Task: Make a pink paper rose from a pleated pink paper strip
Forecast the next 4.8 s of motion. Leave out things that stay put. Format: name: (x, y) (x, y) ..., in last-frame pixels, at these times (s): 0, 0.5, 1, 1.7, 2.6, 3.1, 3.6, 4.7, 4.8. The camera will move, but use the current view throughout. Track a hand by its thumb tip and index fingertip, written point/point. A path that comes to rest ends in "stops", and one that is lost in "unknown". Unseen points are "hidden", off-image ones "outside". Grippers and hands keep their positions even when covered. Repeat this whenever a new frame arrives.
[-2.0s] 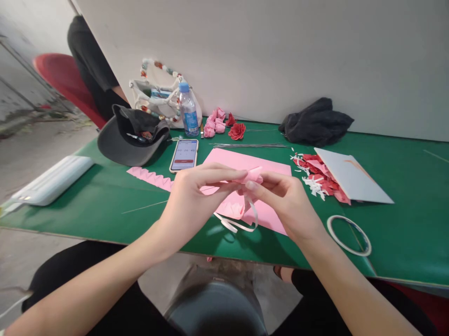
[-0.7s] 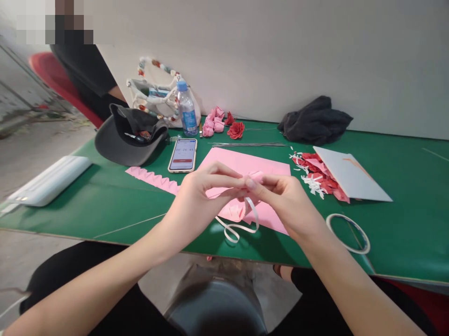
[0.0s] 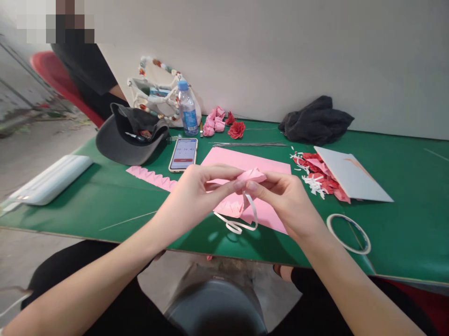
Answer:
pleated pink paper strip with rose bud on a wire stem: (248, 180) (243, 174) (245, 171) (247, 177) (249, 184) (251, 181) (249, 181) (239, 172) (239, 171)
left hand: (250, 184)/(256, 175) (248, 173)/(250, 167) (244, 168)/(248, 158) (252, 175)/(256, 174) (243, 188)/(247, 185) (247, 184)/(253, 178) (249, 187)/(250, 178) (244, 167)/(240, 161) (244, 168)/(240, 161)
right hand: (243, 186)/(241, 184) (241, 184)/(248, 191) (256, 183)/(252, 180) (242, 185)/(239, 183) (241, 190)/(236, 183) (245, 184)/(240, 183) (243, 187)/(237, 187) (244, 178)/(245, 179) (248, 174)/(250, 179)

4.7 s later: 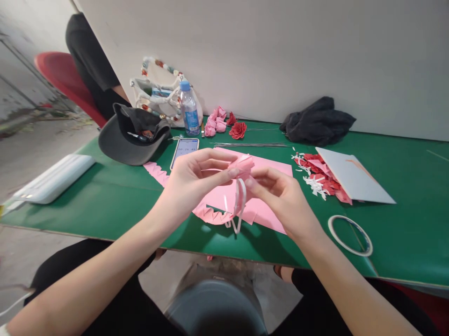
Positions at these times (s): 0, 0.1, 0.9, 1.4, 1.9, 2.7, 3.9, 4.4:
pleated pink paper strip with rose bud on a wire stem: (241, 173) (242, 172) (248, 174) (250, 177) (250, 179) (251, 187) (244, 177) (240, 170)
left hand: (247, 168)/(243, 161) (247, 169)/(243, 161) (251, 170)/(249, 161) (255, 180)/(252, 171) (250, 187)/(250, 178) (238, 188)/(256, 193) (244, 184)/(245, 169) (240, 174)/(238, 160)
right hand: (247, 179)/(248, 179) (251, 175)/(252, 179) (258, 171)/(243, 183) (240, 189)/(238, 189) (240, 189)/(237, 190) (242, 193)/(237, 191) (245, 185)/(249, 157) (240, 199)/(247, 207)

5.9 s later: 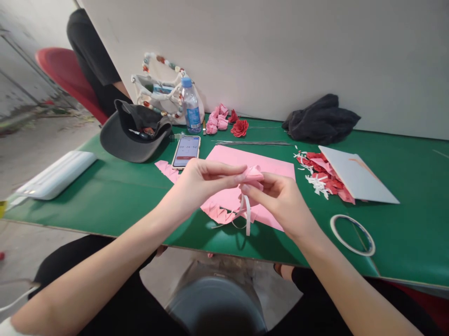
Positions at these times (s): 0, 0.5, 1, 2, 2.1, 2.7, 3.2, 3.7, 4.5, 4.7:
pleated pink paper strip with rose bud on a wire stem: (250, 178) (249, 179) (249, 181) (246, 185) (246, 185) (241, 171) (237, 164) (250, 174) (248, 178) (247, 182)
left hand: (248, 180)/(251, 170) (251, 185)/(251, 172) (250, 182)/(249, 174) (252, 185)/(250, 180) (252, 186)/(251, 179) (247, 171)/(252, 168) (238, 162)/(241, 152) (250, 175)/(257, 162) (245, 183)/(248, 175) (245, 184)/(250, 181)
right hand: (241, 187)/(240, 186) (239, 187)/(239, 188) (240, 190)/(236, 185) (240, 194)/(238, 192) (240, 193)/(240, 193) (255, 170)/(254, 187) (252, 204)/(257, 209) (240, 188)/(236, 185) (238, 189)/(234, 186) (243, 180)/(233, 187)

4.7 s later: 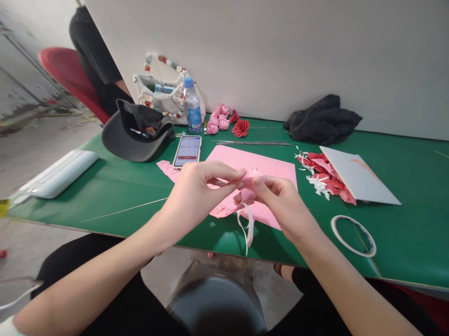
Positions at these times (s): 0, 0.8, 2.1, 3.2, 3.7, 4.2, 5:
pleated pink paper strip with rose bud on a wire stem: (248, 182) (247, 178) (250, 177) (247, 175) (236, 163) (245, 172) (245, 179)
left hand: (247, 184)/(252, 181) (249, 177)/(248, 167) (248, 177)/(249, 170) (252, 182)/(256, 171) (242, 168)/(244, 156) (250, 177)/(253, 163) (249, 187)/(248, 176)
right hand: (245, 179)/(235, 186) (250, 174)/(240, 184) (245, 185)/(240, 178) (250, 176)/(259, 173) (246, 203)/(254, 206) (240, 186)/(241, 190) (237, 190)/(235, 189)

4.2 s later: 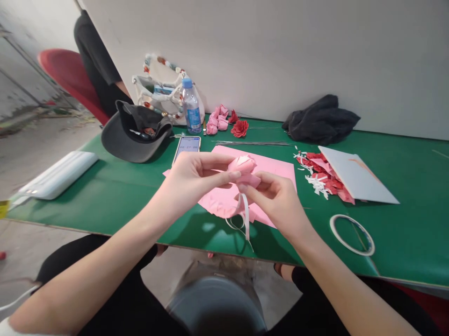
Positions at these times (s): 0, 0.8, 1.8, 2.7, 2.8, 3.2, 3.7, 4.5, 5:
pleated pink paper strip with rose bud on a wire stem: (243, 172) (243, 178) (247, 182) (237, 172) (239, 172) (233, 165) (240, 175) (245, 176) (245, 180)
left hand: (247, 177)/(250, 163) (247, 186)/(246, 176) (251, 190)/(250, 181) (245, 175)/(244, 169) (245, 175)/(244, 168) (238, 169)/(236, 162) (247, 178)/(243, 173) (248, 174)/(252, 174) (250, 185)/(246, 177)
right hand: (237, 186)/(239, 190) (235, 189)/(233, 189) (240, 178)/(231, 185) (240, 182)/(247, 190) (237, 186)/(243, 194) (251, 185)/(247, 184) (237, 187)/(233, 190) (241, 185)/(235, 185) (237, 188)/(234, 188)

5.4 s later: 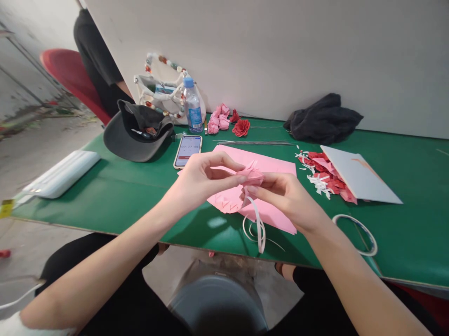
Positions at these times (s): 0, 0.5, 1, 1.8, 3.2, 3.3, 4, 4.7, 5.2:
pleated pink paper strip with rose bud on a wire stem: (250, 179) (251, 182) (251, 183) (238, 161) (241, 167) (240, 165) (245, 177) (248, 181) (244, 173)
left hand: (253, 182)/(246, 176) (252, 186)/(248, 182) (254, 188)/(258, 174) (240, 168)/(244, 154) (247, 168)/(249, 159) (246, 165)/(249, 158) (251, 179)/(248, 168) (249, 184)/(252, 173) (244, 171)/(245, 160)
right hand: (244, 189)/(238, 187) (247, 181)/(237, 188) (245, 184)/(240, 194) (243, 197)/(249, 205) (243, 178)/(241, 183) (243, 178)/(239, 181) (240, 185)/(237, 181) (241, 185)/(238, 179) (242, 180)/(249, 173)

